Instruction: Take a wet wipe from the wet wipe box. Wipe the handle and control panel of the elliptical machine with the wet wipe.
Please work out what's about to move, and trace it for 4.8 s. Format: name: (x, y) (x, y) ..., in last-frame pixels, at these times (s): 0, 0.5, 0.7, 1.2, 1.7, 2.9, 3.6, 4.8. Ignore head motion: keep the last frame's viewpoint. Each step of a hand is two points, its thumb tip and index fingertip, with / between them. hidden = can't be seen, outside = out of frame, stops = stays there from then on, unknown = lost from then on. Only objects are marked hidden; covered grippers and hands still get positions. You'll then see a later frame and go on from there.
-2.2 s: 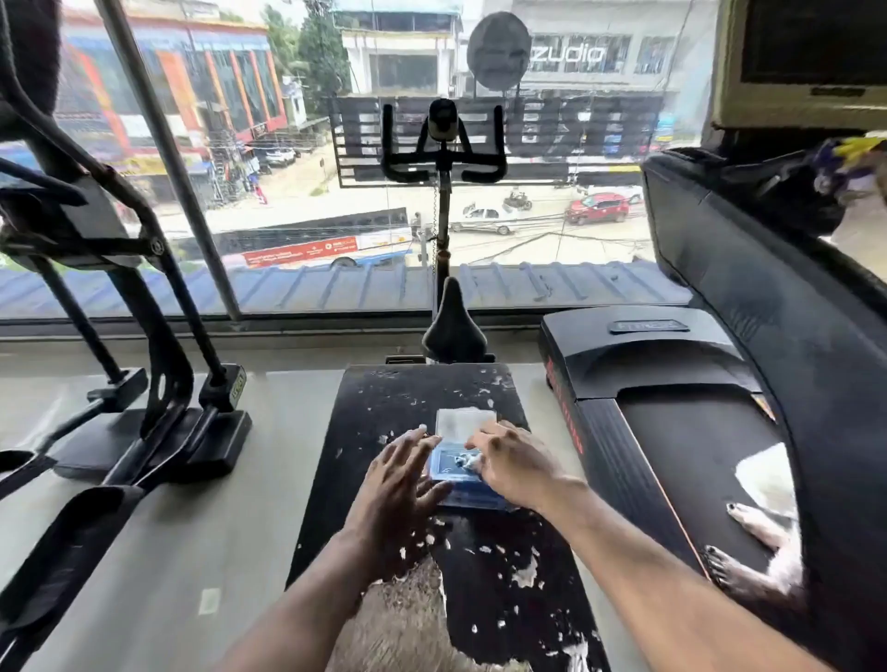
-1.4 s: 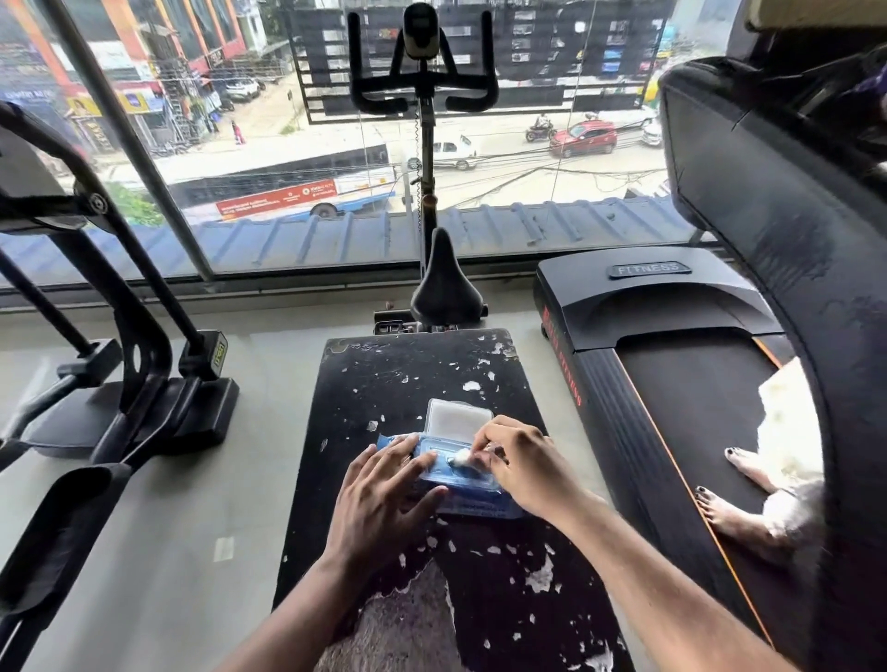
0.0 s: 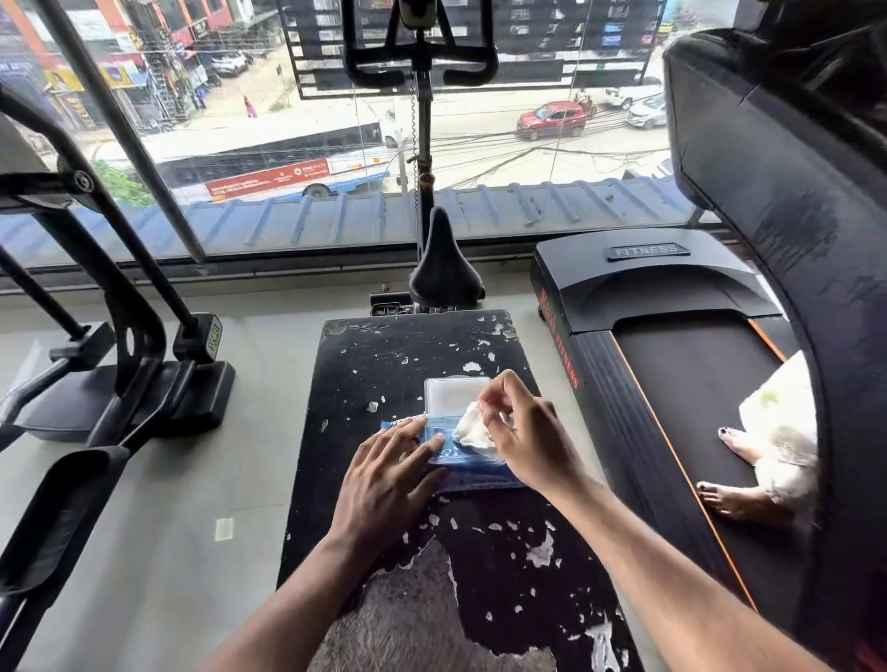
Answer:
white wet wipe: (474, 428) (477, 435) (479, 437) (478, 434) (476, 433) (468, 450) (368, 451) outside
left hand: (438, 470)/(434, 437) (440, 470)/(434, 438) (439, 469)/(434, 437) (439, 475)/(458, 441) (441, 482)/(463, 446) (439, 472)/(444, 444) (330, 458)/(333, 451) outside
right hand: (480, 407)/(485, 404) (473, 451)/(468, 424) (480, 421)/(479, 415) (482, 414)/(473, 413) (489, 403)/(484, 408) (472, 442)/(465, 445) (362, 423)/(368, 402) outside

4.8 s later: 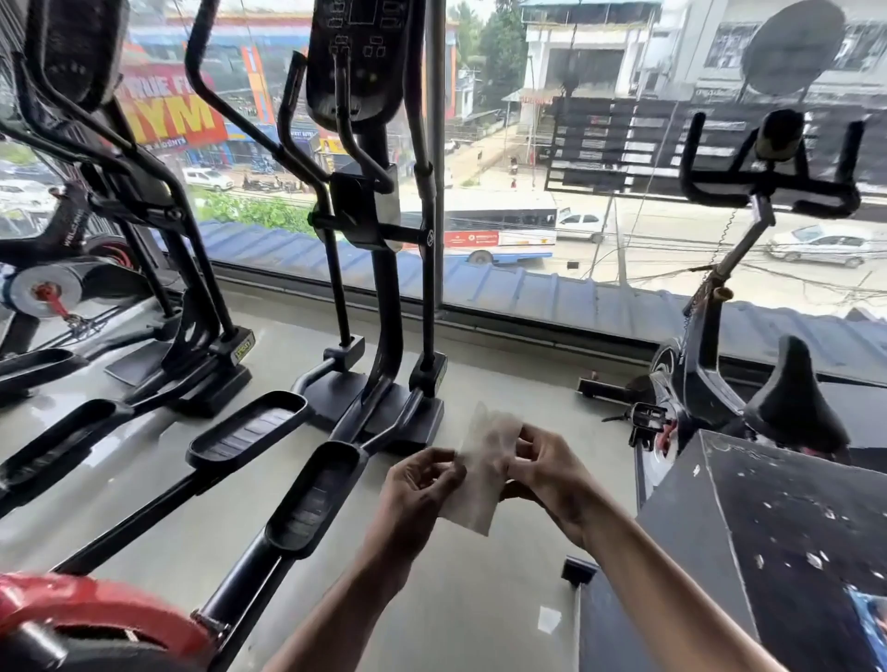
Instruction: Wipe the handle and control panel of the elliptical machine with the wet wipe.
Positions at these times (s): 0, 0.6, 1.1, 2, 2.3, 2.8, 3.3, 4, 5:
white wet wipe: (481, 468) (440, 296) (391, 224) (407, 24) outside outside outside outside outside
left hand: (463, 468)/(469, 465) (429, 298)/(430, 295) (386, 216)/(385, 206) (382, 35)/(382, 24) (381, 34)/(375, 12) (426, 48)/(404, 3) (423, 40)/(401, 2) (422, 40)/outside (420, 46)/(411, 14)
right hand: (489, 464)/(483, 446) (449, 302)/(450, 292) (397, 221)/(403, 205) (413, 25)/(415, 23) outside outside outside outside outside

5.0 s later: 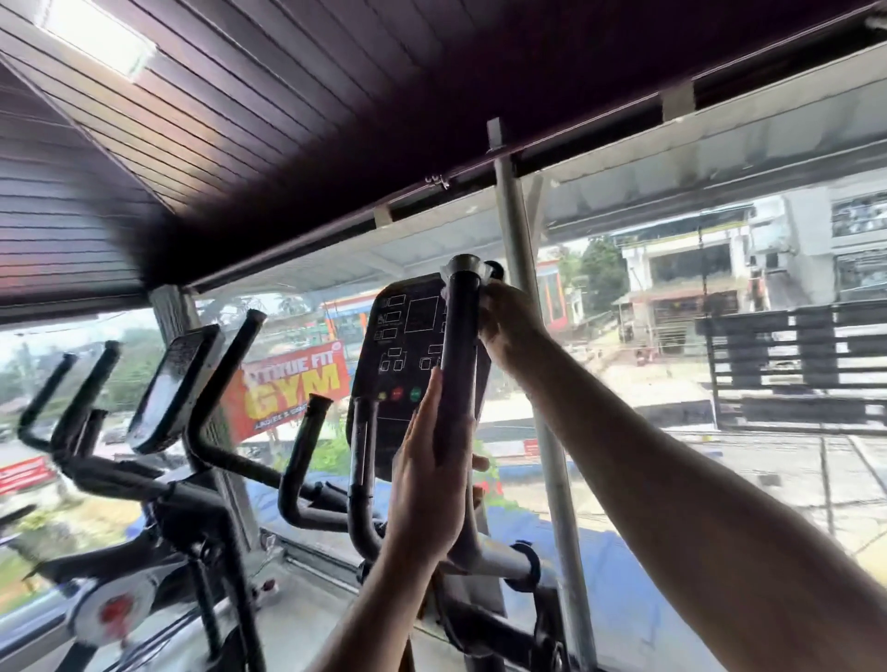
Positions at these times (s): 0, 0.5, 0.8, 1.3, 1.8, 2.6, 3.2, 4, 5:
white wet wipe: (478, 284) (485, 301) (464, 299) (465, 308) (468, 315) (453, 305) (445, 363) (437, 308) (440, 304)
left hand: (467, 416)/(443, 364) (463, 425)/(440, 371) (463, 425)/(443, 372) (465, 419)/(445, 367) (460, 423)/(441, 369) (459, 427)/(438, 378) (430, 476)/(410, 410) (366, 455)/(350, 413) (379, 458)/(349, 411)
right hand: (480, 308)/(474, 305) (480, 289)/(483, 296) (471, 314)/(461, 303) (469, 316)/(458, 309) (472, 326)/(465, 320) (467, 318)/(458, 305) (461, 374)/(446, 368) (459, 308)/(434, 314) (446, 295)/(449, 309)

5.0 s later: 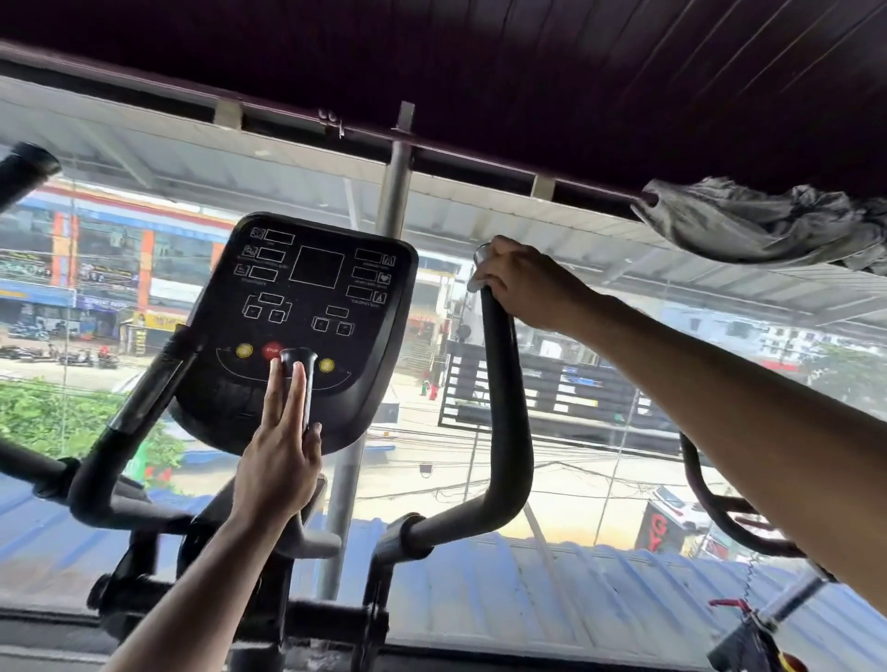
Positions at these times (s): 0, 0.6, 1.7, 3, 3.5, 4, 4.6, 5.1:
white wet wipe: (477, 281) (483, 276) (514, 367) (481, 327) (515, 342) (554, 387) (525, 392) (534, 390)
left hand: (314, 426)/(293, 363) (312, 427)/(294, 364) (322, 417)/(300, 365) (325, 398)/(296, 347) (342, 396)/(318, 352) (514, 294)/(517, 248) (522, 293)/(507, 265) (524, 304)/(509, 260)
right hand: (497, 277)/(481, 289) (496, 279)/(477, 279) (523, 372)/(519, 369) (495, 305)/(485, 319) (537, 359)/(510, 350) (564, 404)/(563, 390) (528, 410)/(529, 401) (531, 410)/(534, 393)

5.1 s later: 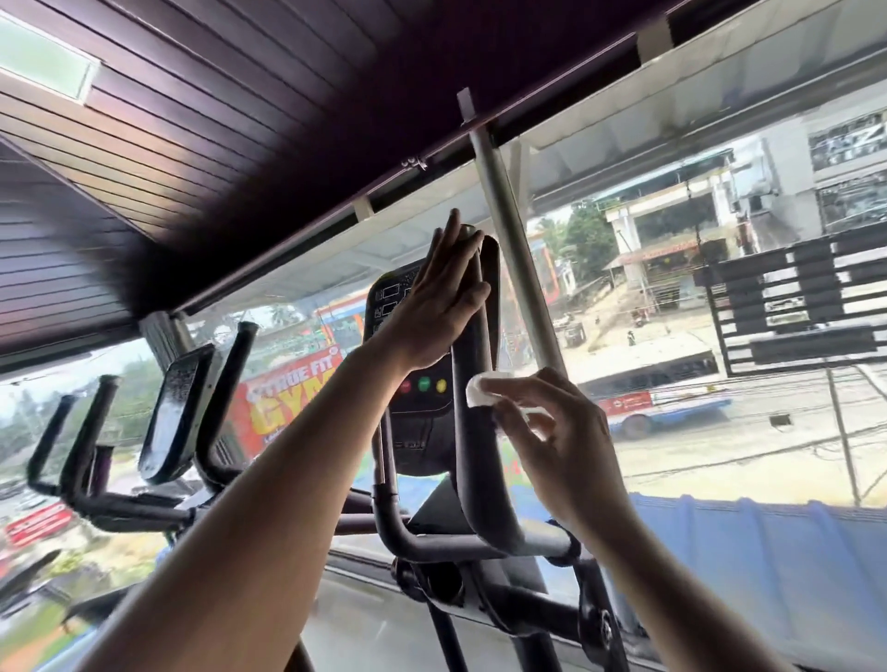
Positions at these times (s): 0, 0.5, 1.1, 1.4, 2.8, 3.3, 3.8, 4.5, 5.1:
white wet wipe: (485, 389) (487, 406) (498, 477) (532, 535) (564, 534) (523, 547) (556, 534) (562, 543) hidden
left hand: (488, 282)/(478, 233) (482, 291)/(469, 243) (496, 329)/(470, 255) (505, 350)/(468, 279) (518, 404)/(479, 342) (518, 402)/(478, 344) (516, 403)/(477, 344) (508, 407)/(474, 347) (480, 412)/(461, 360)
right hand: (495, 413)/(478, 396) (499, 424)/(484, 409) (519, 493)/(502, 466) (538, 546)/(529, 522) (567, 539)/(550, 535) (524, 527)/(504, 528) (569, 550)/(547, 523) (556, 528)/(549, 541) (549, 519)/(541, 538)

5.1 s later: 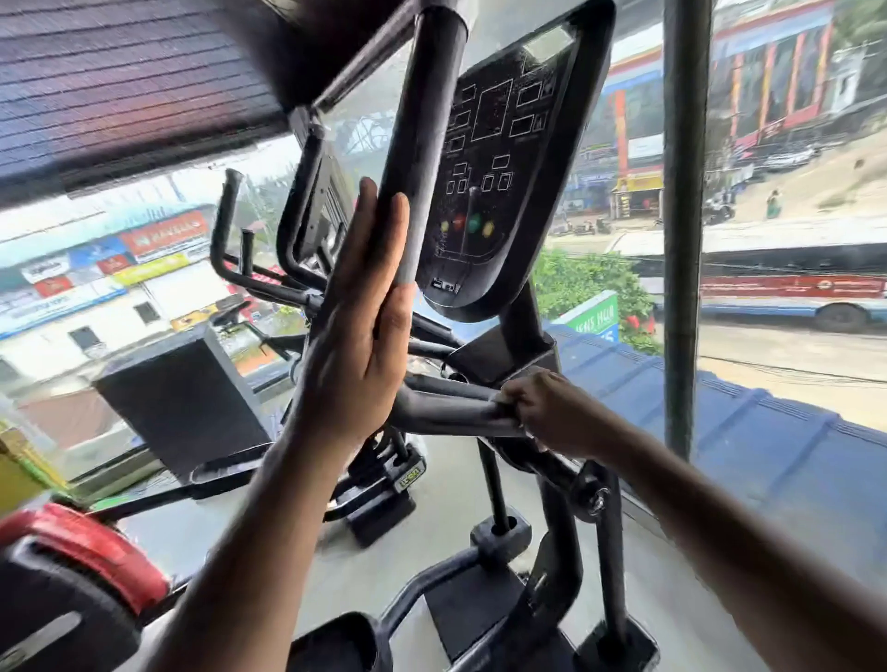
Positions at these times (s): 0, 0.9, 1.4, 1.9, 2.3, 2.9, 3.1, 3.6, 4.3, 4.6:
white wet wipe: hidden hidden hidden (416, 425) (520, 426) (542, 439) (551, 443) (516, 440) (507, 434) (447, 467)
left hand: (397, 279)/(387, 207) (403, 284)/(390, 210) (427, 288)/(412, 202) (409, 277)/(411, 200) (404, 282)/(406, 212) (401, 292)/(408, 221) (399, 297)/(413, 224) (381, 336)/(419, 257) (376, 366)/(398, 292) (397, 324)/(393, 270)
right hand: (524, 403)/(510, 417) (455, 398)/(419, 393) (540, 416)/(513, 425) (418, 414)/(397, 406) (525, 440)/(512, 403) (547, 428)/(544, 439) (532, 434)/(544, 437) (502, 437)/(510, 421) (495, 437)/(511, 420) (456, 462)/(453, 455)

